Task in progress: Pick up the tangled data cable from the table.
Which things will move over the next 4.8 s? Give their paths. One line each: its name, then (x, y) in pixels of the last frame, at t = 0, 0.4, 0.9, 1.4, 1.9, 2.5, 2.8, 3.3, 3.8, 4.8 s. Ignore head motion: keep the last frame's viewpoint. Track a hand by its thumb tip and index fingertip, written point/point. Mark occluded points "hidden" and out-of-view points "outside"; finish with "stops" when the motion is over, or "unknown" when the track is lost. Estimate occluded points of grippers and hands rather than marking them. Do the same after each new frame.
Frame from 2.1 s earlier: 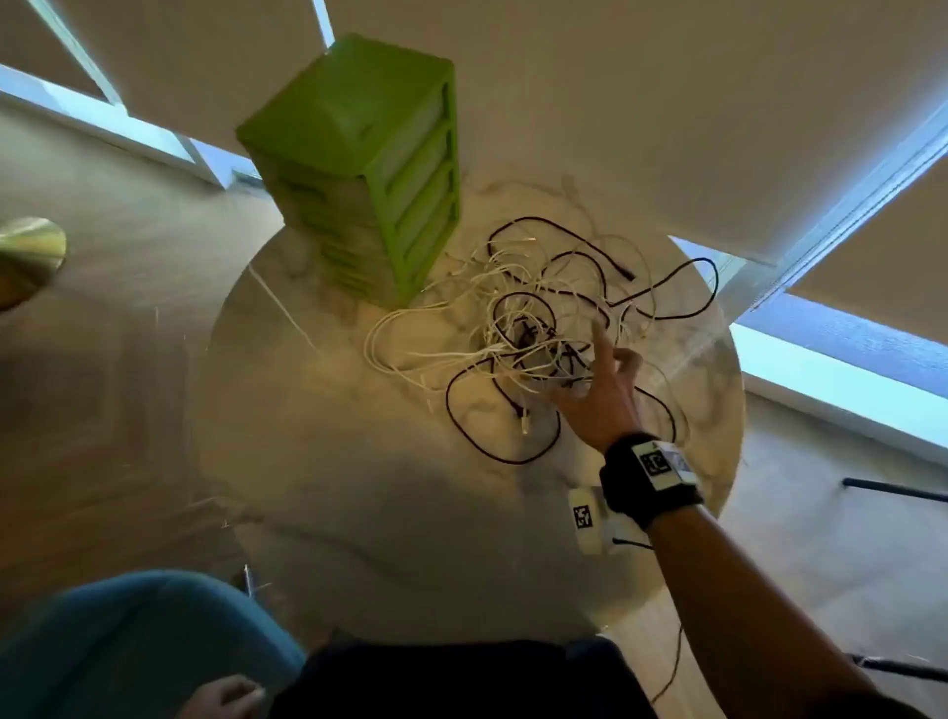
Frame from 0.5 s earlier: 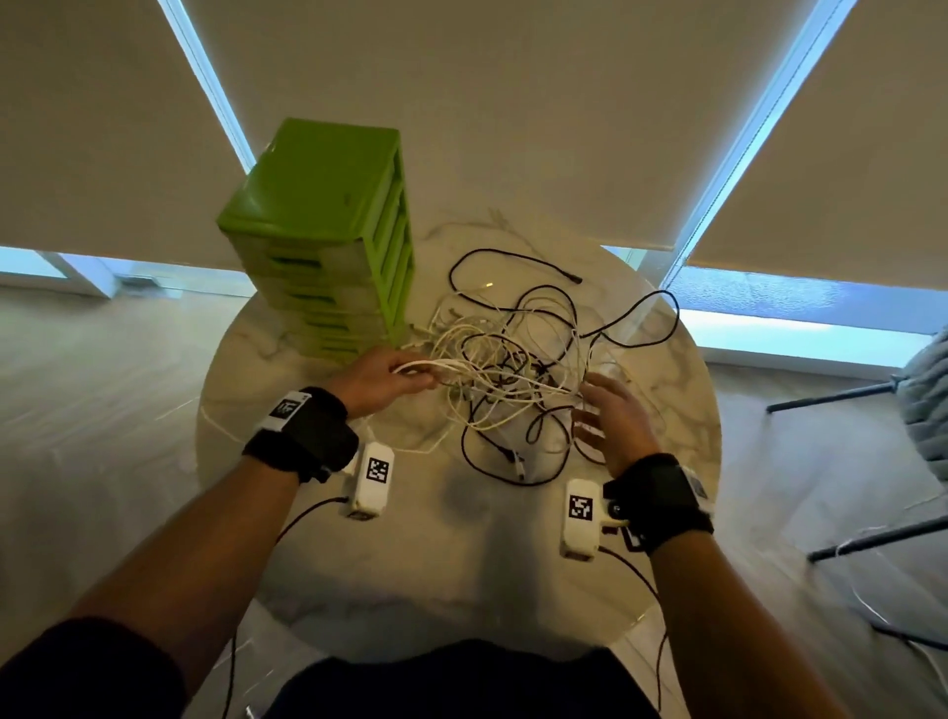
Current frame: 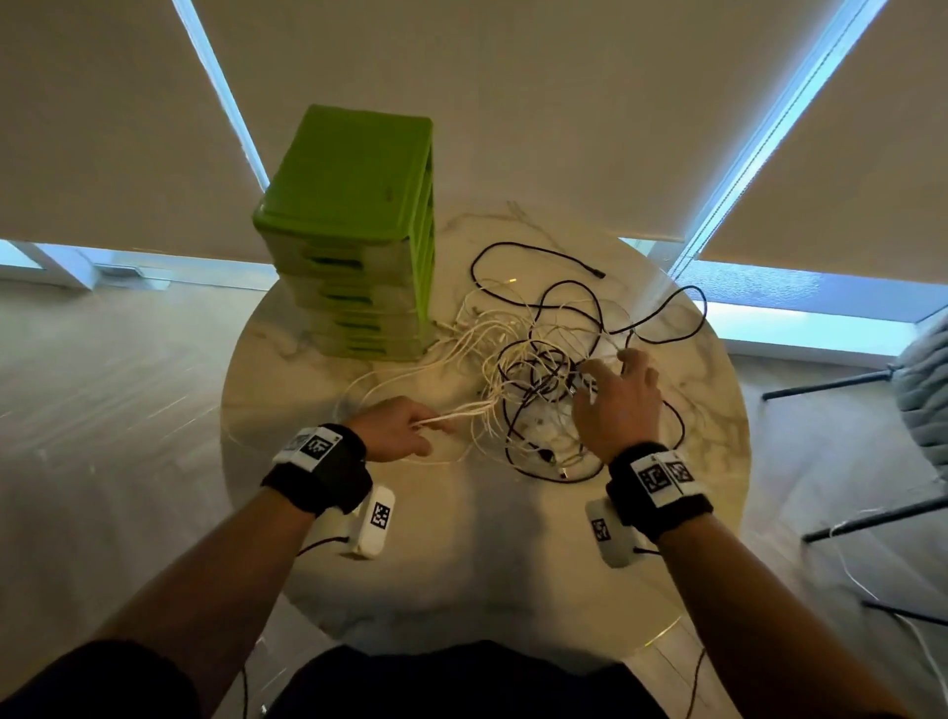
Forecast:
tangle of black and white cables: (536, 371) (534, 362) (537, 352) (533, 372) (566, 358) (574, 346) (530, 342) (544, 329) (548, 359) (547, 351)
white USB data cables: hidden hidden hidden (498, 295) (484, 274) (555, 250) (508, 248) (402, 223) (485, 215) (508, 238)
left hand: (428, 453)/(454, 433) (414, 394)/(417, 374) (408, 384)/(414, 364) (506, 316)/(514, 339) (464, 180)/(486, 189) (573, 283)/(568, 272) (512, 247)/(518, 269) (389, 199)/(411, 222) (488, 205)/(505, 219) (520, 248)/(521, 236)
right hand: (583, 390)/(582, 372) (513, 416)/(512, 397) (510, 348)/(501, 357) (532, 280)/(521, 265) (519, 370)/(521, 378) (591, 183)/(562, 208) (538, 353)/(550, 316) (666, 300)/(658, 326) (486, 311)/(485, 313) (519, 278)/(519, 233)

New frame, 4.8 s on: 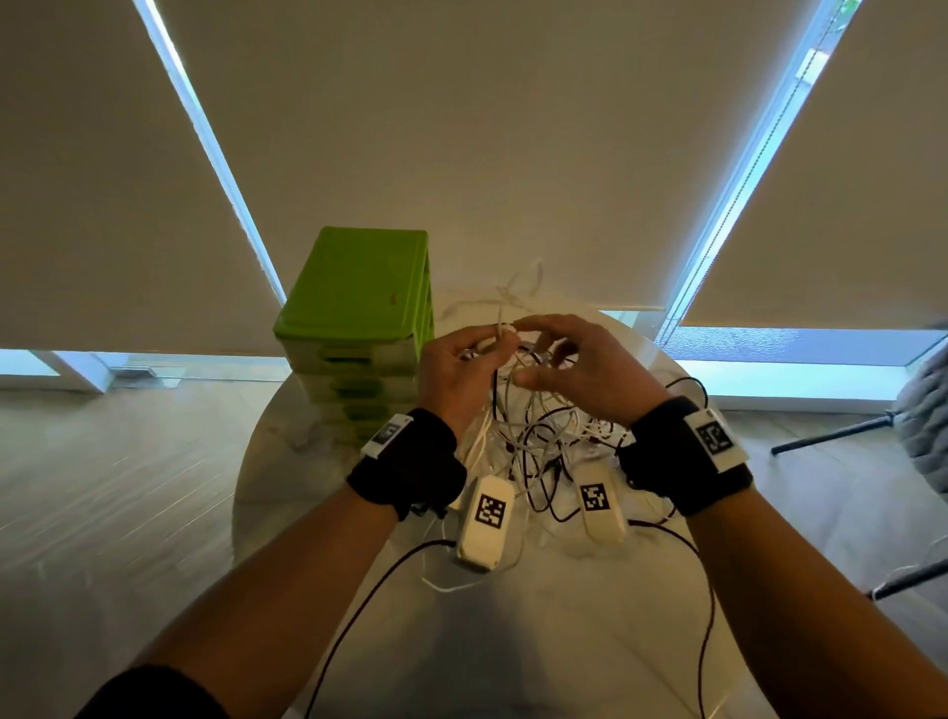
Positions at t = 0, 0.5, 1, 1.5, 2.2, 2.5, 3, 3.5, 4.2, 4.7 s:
tangle of black and white cables: (545, 433) (531, 399) (538, 413) (535, 417) (547, 415) (548, 422) (548, 456) (562, 444) stops
white USB data cables: (501, 334) (467, 309) (478, 303) (526, 286) (527, 277) (459, 253) (453, 239) (584, 324) (744, 437) (818, 414)
left hand: (512, 340)/(512, 330) (459, 296)/(464, 297) (455, 250)/(463, 264) (503, 260)/(488, 238) (536, 294)/(548, 303) (421, 170)/(451, 169) (477, 227)/(494, 235) (606, 321)/(619, 298) (732, 365)/(739, 410) (759, 355)/(783, 374)
right hand: (513, 368)/(510, 328) (630, 338)/(619, 327) (557, 355)/(552, 351) (522, 314)/(517, 332) (566, 276)/(561, 249) (582, 387)/(577, 398) (506, 379)/(489, 404) (852, 481)/(887, 469) (758, 392)/(776, 367) (855, 484)/(878, 459)

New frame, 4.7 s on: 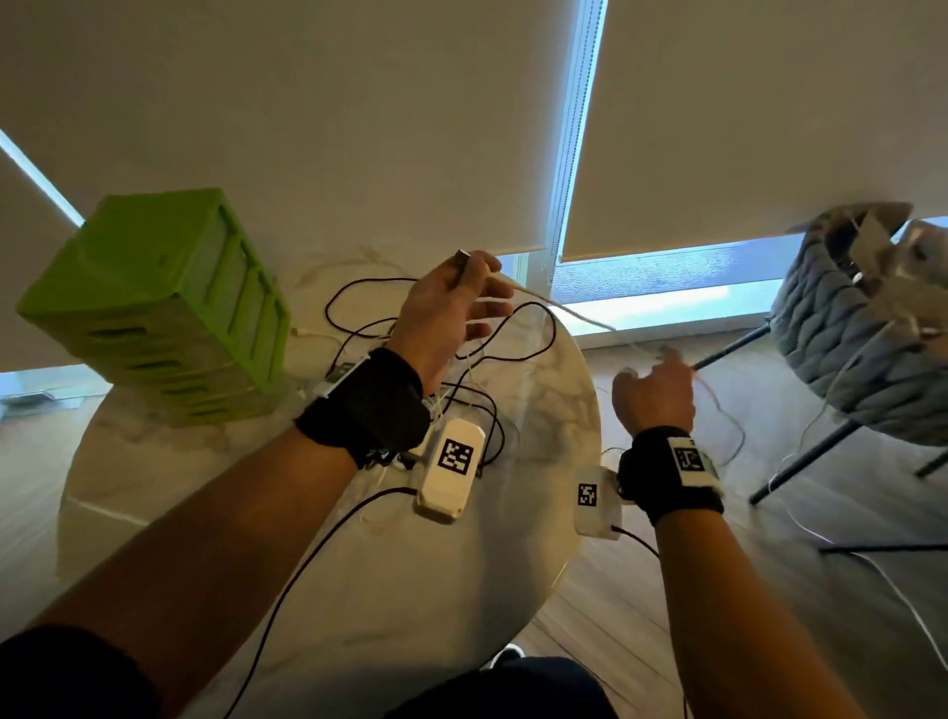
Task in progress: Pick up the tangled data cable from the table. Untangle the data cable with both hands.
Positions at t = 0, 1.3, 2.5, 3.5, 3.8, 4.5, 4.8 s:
tangle of black and white cables: (437, 388) (437, 388) (412, 395) (360, 393) stops
white USB data cables: (570, 311) (246, 424) (216, 491) (240, 449) (241, 449) (227, 423) (217, 386)
left hand: (474, 256)/(496, 272) (132, 321)/(158, 322) (215, 387)/(197, 390) (249, 389)/(248, 394) (255, 396)/(256, 387) (220, 338)/(226, 354) (166, 284)/(173, 307)
right hand: (632, 374)/(658, 349) (368, 523)/(370, 535) (371, 393)/(380, 382) (303, 339)/(318, 328) (310, 347)/(319, 351) (221, 397)/(221, 399) (236, 402)/(238, 410)

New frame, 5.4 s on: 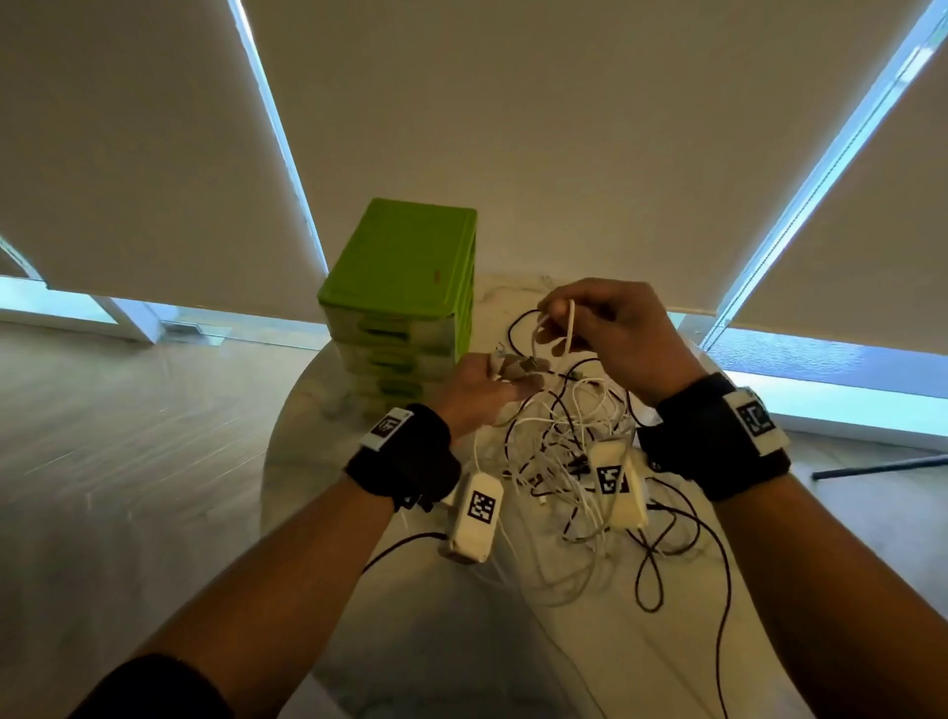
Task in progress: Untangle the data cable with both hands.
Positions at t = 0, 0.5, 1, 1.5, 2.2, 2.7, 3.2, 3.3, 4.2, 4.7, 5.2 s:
tangle of black and white cables: (575, 445) (580, 461) (591, 456) (578, 440) (577, 448) (585, 457) stops
white USB data cables: (504, 400) (475, 368) (498, 405) (499, 384) (491, 405) (534, 440) (731, 458) (771, 453) (826, 418) (823, 401) (772, 472)
left hand: (535, 379)/(537, 375) (512, 303)/(527, 292) (523, 321)/(529, 339) (502, 276)/(526, 291) (502, 286)/(503, 332) (590, 360)/(571, 396) (846, 357)/(821, 384) (869, 328)/(858, 349) (886, 294)/(874, 326) (808, 247)/(830, 289) (767, 353)/(776, 369)
right hand: (554, 306)/(539, 311) (547, 377)/(539, 400) (534, 422)/(545, 419) (516, 351)/(521, 360) (562, 439)/(571, 454) (669, 433)/(659, 429) (714, 453)/(695, 437) (760, 432)/(729, 422) (830, 450)/(846, 469) (925, 489)/(923, 461) (810, 385)/(791, 367)

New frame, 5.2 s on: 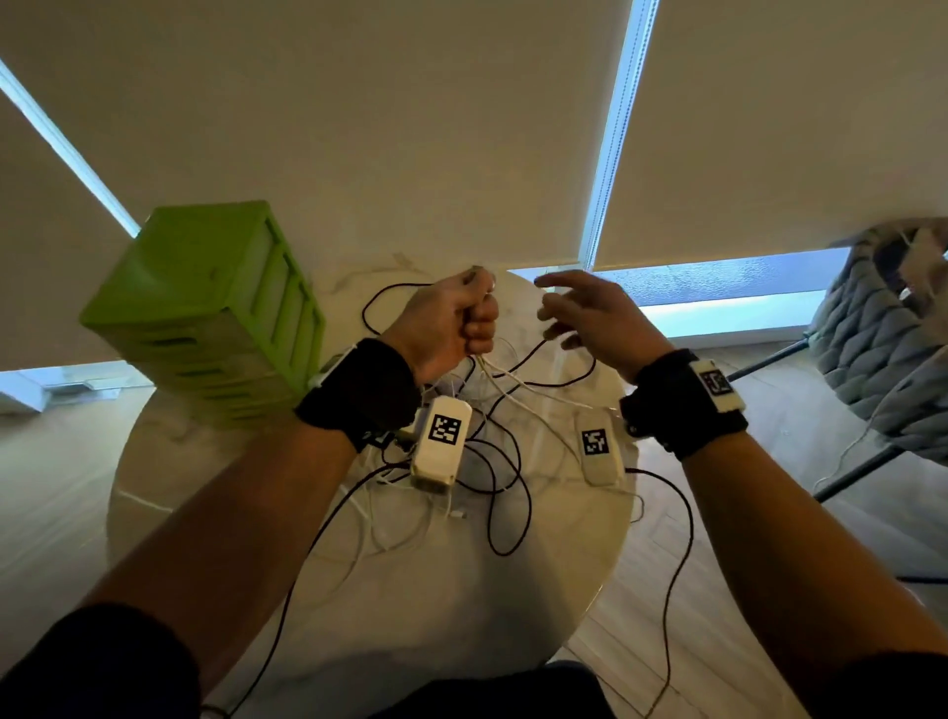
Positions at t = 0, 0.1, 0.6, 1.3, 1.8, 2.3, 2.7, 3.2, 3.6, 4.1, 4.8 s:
tangle of black and white cables: (467, 422) (467, 422) (467, 422) (467, 422) (445, 417) (443, 421) (441, 421) (434, 405) (417, 406) (366, 404) (319, 427)
white USB data cables: (511, 385) (488, 393) (374, 417) (297, 462) (303, 467) (315, 471) (322, 471) (315, 462) (307, 459) (332, 434) (295, 427)
left hand: (487, 279)/(489, 292) (476, 289)/(492, 300) (353, 317)/(374, 327) (256, 348)/(261, 386) (283, 370)/(278, 400) (297, 376)/(290, 405) (285, 370)/(285, 399) (283, 376)/(283, 403) (267, 371)/(280, 394) (342, 365)/(336, 360) (298, 351)/(312, 356)
right hand: (547, 300)/(534, 288) (496, 283)/(480, 259) (348, 317)/(343, 313) (340, 372)/(326, 353) (405, 414)/(391, 407) (403, 409)/(400, 417) (406, 404)/(412, 405) (409, 407)/(411, 391) (395, 389)/(395, 393) (385, 304)/(382, 317) (251, 354)/(235, 331)

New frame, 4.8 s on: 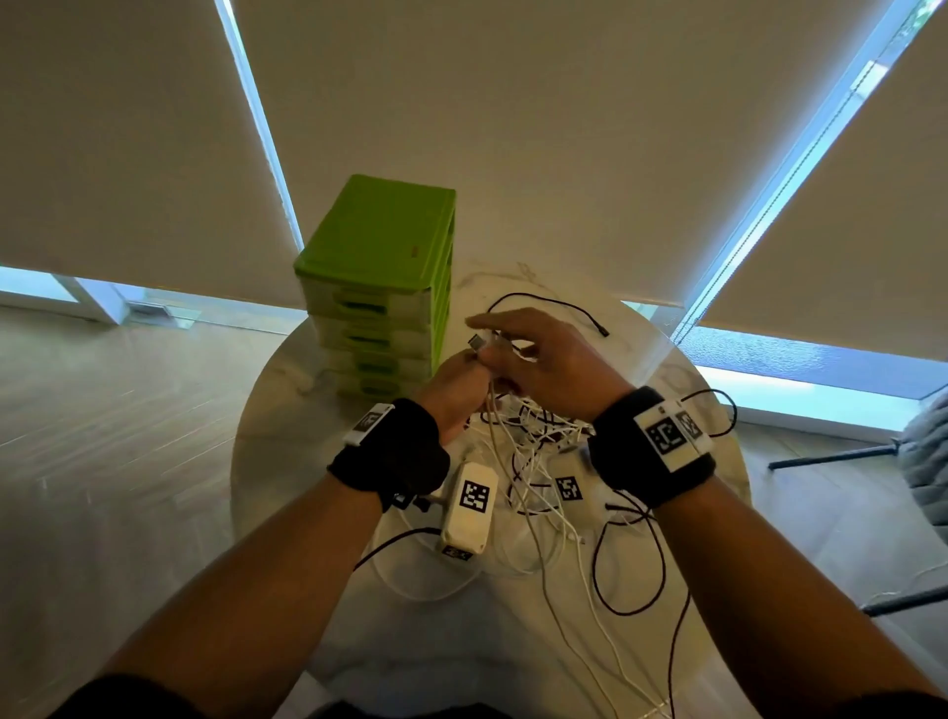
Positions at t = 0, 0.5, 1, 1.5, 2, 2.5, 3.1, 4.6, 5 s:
tangle of black and white cables: (548, 437) (548, 437) (560, 430) (560, 413) (553, 417) (553, 396) (555, 413) (638, 424) (638, 424)
white USB data cables: (496, 422) (485, 416) (476, 372) (492, 392) (471, 363) (449, 378) (474, 391) (496, 372) (643, 372)
left hand: (503, 348)/(522, 358) (518, 338)/(508, 349) (485, 237)/(456, 279) (542, 354)/(530, 350) (509, 263)/(518, 280) (494, 297)/(499, 289) (505, 300)/(513, 314) (517, 215)/(510, 262) (729, 226)/(671, 276)
right hand: (484, 344)/(468, 318) (511, 298)/(474, 291) (511, 417)/(520, 418) (533, 292)/(525, 312) (508, 378)/(503, 378) (558, 317)/(551, 331) (535, 373)/(535, 389) (702, 292)/(681, 303) (581, 417)/(573, 418)

